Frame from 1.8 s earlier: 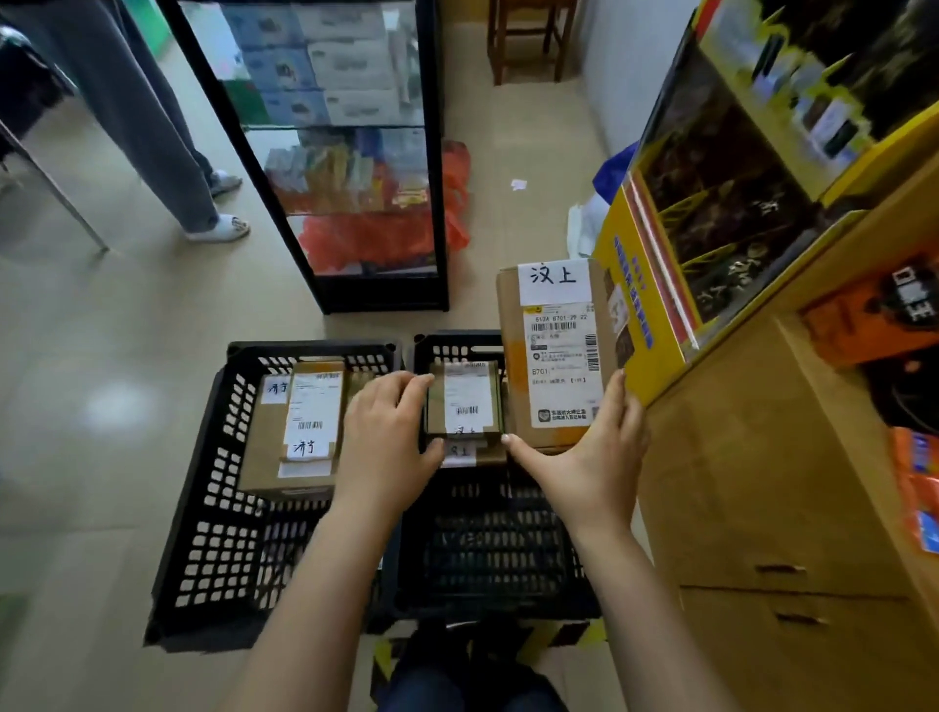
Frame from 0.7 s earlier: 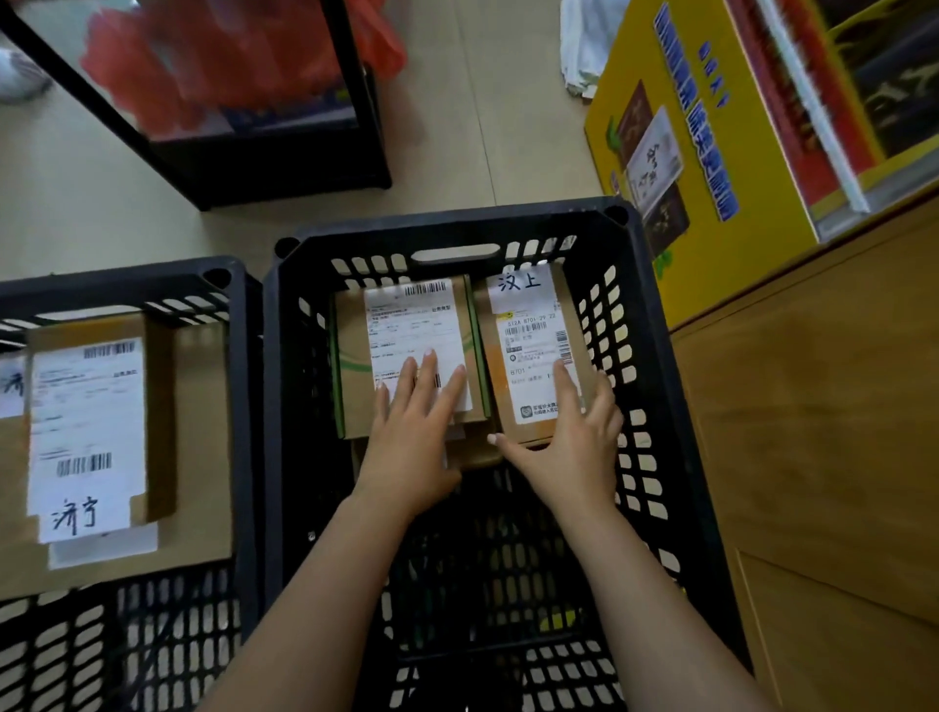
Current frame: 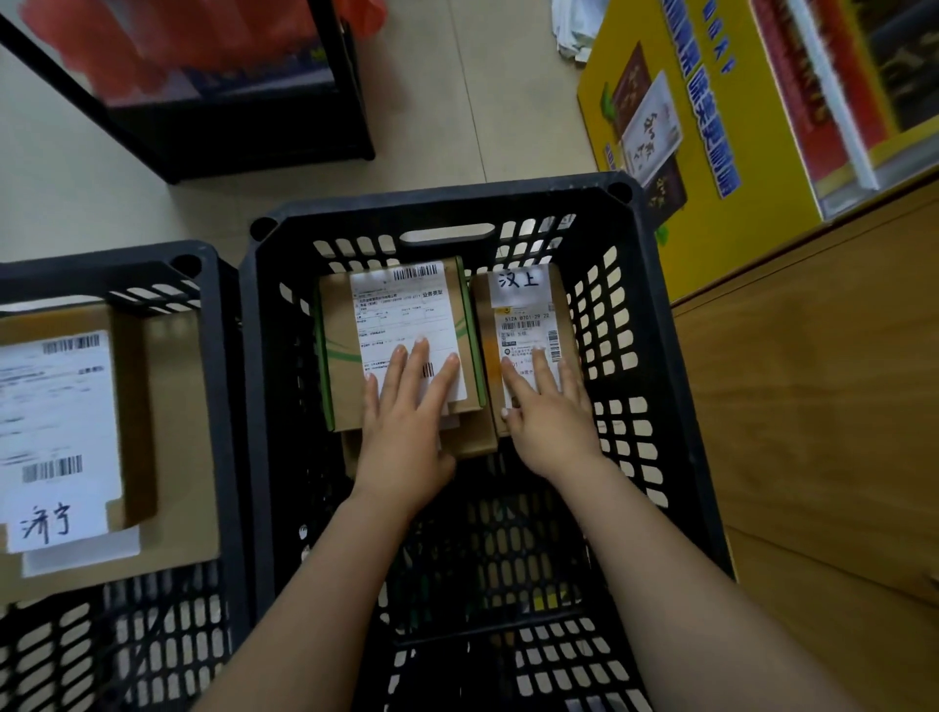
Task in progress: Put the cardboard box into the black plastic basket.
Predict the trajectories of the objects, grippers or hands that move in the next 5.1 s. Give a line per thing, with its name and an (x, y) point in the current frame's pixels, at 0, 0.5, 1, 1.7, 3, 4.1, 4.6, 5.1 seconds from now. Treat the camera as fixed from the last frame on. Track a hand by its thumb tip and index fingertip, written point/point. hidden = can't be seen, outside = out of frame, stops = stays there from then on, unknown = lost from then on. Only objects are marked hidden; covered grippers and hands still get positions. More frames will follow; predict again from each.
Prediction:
left hand: (442, 443)/(451, 345) (439, 479)/(423, 387) unknown
right hand: (510, 399)/(508, 352) (540, 438)/(540, 370) unknown

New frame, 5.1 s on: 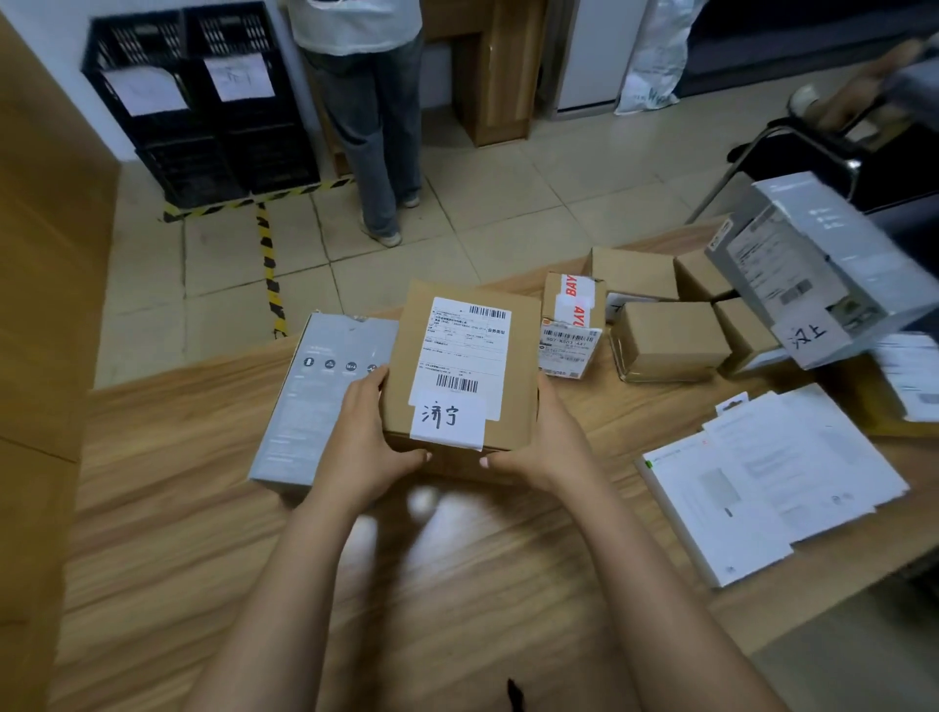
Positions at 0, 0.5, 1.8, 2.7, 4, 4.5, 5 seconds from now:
wide brown cardboard box with white label: (462, 370) (464, 374) (746, 286) outside hidden hidden hidden
left hand: (428, 454)/(388, 366) (408, 541)/(334, 406) unknown
right hand: (475, 469)/(520, 376) (476, 560)/(564, 414) unknown

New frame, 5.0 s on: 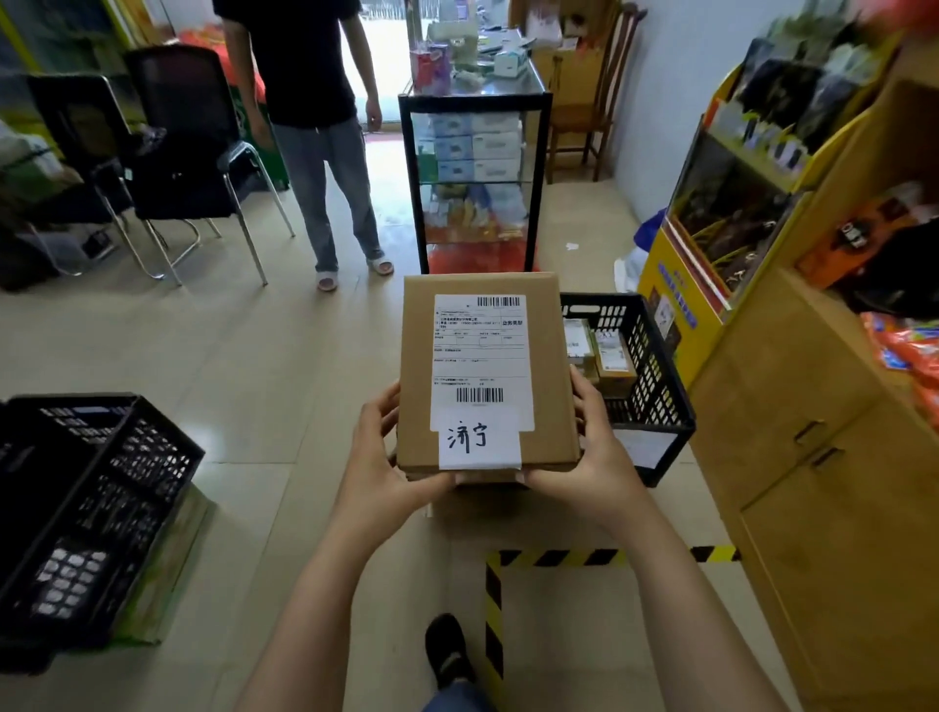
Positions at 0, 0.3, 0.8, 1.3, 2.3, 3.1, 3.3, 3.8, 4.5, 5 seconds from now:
wide brown cardboard box with white label: (486, 373) (463, 279) (459, 270) (457, 337) (449, 383) (452, 420) stops
left hand: (468, 475)/(407, 379) (448, 353)/(404, 282) (449, 321)/(417, 273) (448, 362)/(423, 337) (438, 400)/(416, 375) (443, 439)/(446, 402) (442, 446)/(446, 404) (438, 404)/(442, 388) (380, 372)/(363, 352) (209, 589)/(153, 595)
right hand: (514, 473)/(568, 362) (488, 362)/(531, 282) (478, 326)/(508, 273) (471, 374)/(494, 341) (461, 397)/(485, 378) (468, 434)/(464, 403) (469, 439)/(461, 404) (467, 400)/(462, 380) (393, 348)/(378, 326) (228, 532)/(175, 518)

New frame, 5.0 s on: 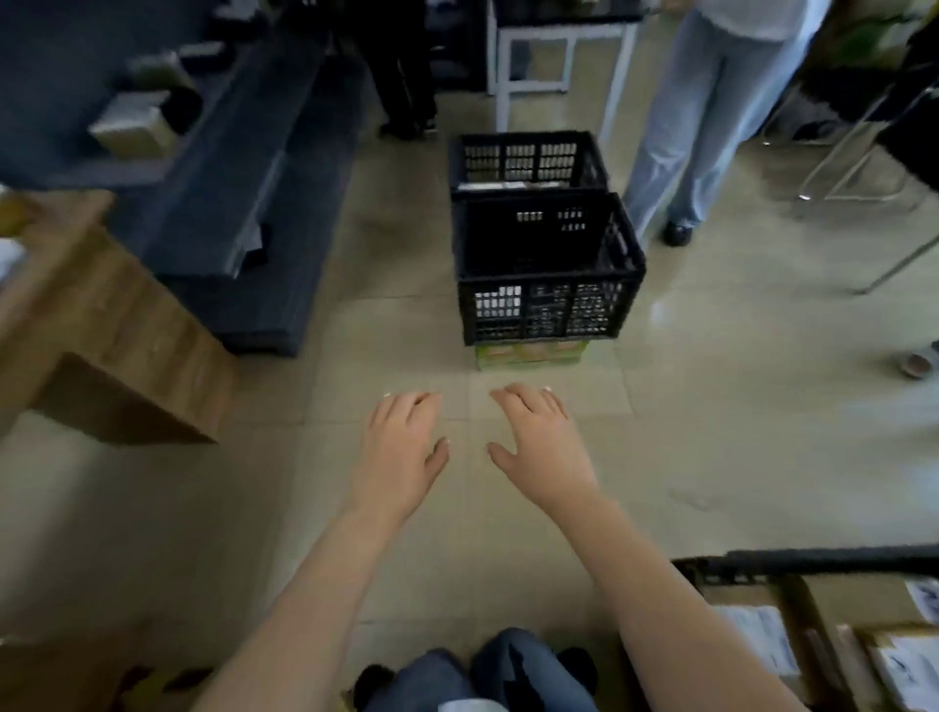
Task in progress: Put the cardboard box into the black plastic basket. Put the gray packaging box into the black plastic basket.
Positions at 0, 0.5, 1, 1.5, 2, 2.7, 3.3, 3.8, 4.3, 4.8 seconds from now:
left hand: (440, 446)/(430, 407) outside outside outside outside outside outside outside outside outside
right hand: (487, 443)/(494, 391) (20, 481)/outside outside outside outside outside outside outside outside outside

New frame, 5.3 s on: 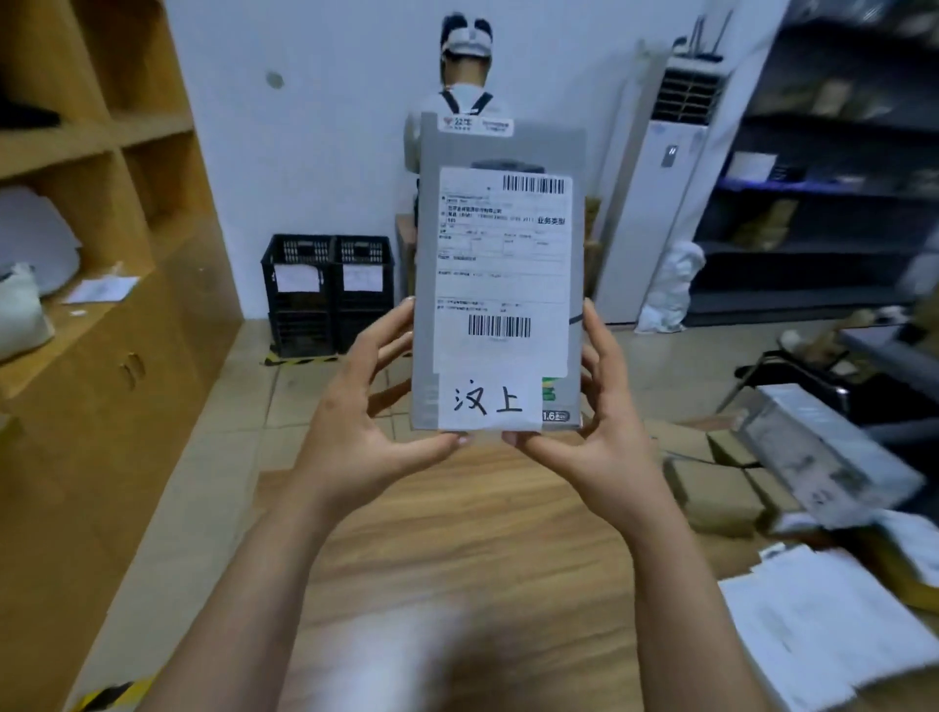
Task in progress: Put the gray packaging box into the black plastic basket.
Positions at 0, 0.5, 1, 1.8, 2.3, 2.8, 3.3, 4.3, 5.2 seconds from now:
gray packaging box: (499, 275) (783, 226) outside outside hidden hidden hidden hidden hidden
left hand: (470, 442)/(418, 298) (708, 457)/(665, 263) outside outside unknown
right hand: (506, 432)/(584, 305) (765, 449)/outside outside outside unknown

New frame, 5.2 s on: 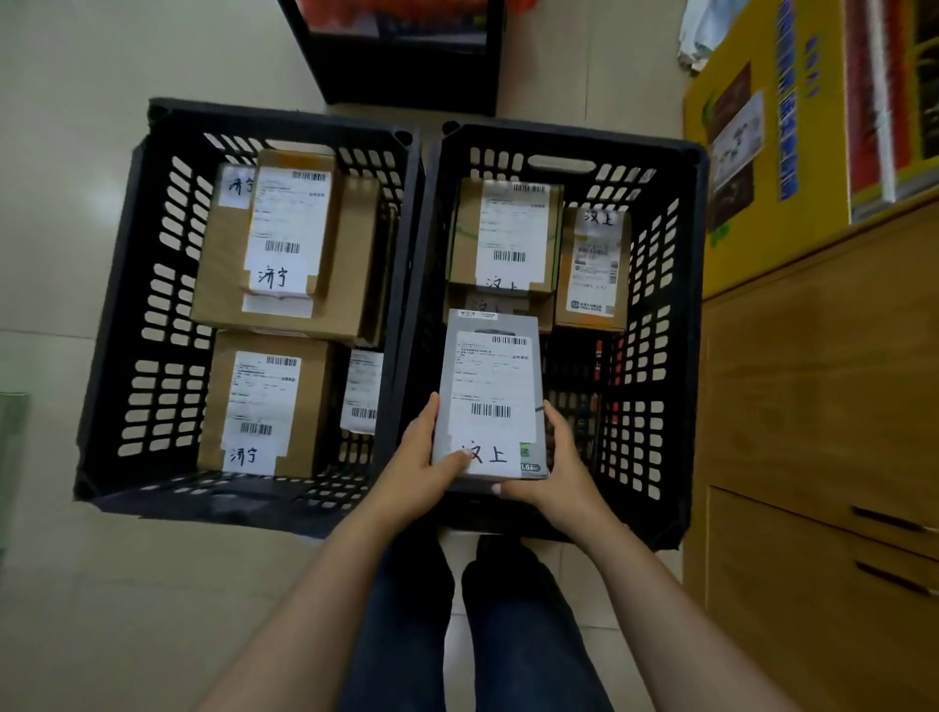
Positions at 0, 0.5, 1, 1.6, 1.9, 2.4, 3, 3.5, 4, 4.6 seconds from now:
gray packaging box: (493, 393) (486, 398) (479, 403) (478, 402) (474, 414) (474, 414) (474, 414) hidden hidden hidden
left hand: (469, 450)/(437, 387) (468, 449)/(437, 386) (470, 436)/(431, 384) (466, 440)/(465, 378) (486, 424)/(474, 383) (266, 465)/(218, 379) unknown
right hand: (498, 497)/(537, 403) (493, 464)/(529, 405) (486, 436)/(524, 394) (494, 453)/(503, 382) (514, 418)/(521, 364) (363, 417)/(349, 324) unknown

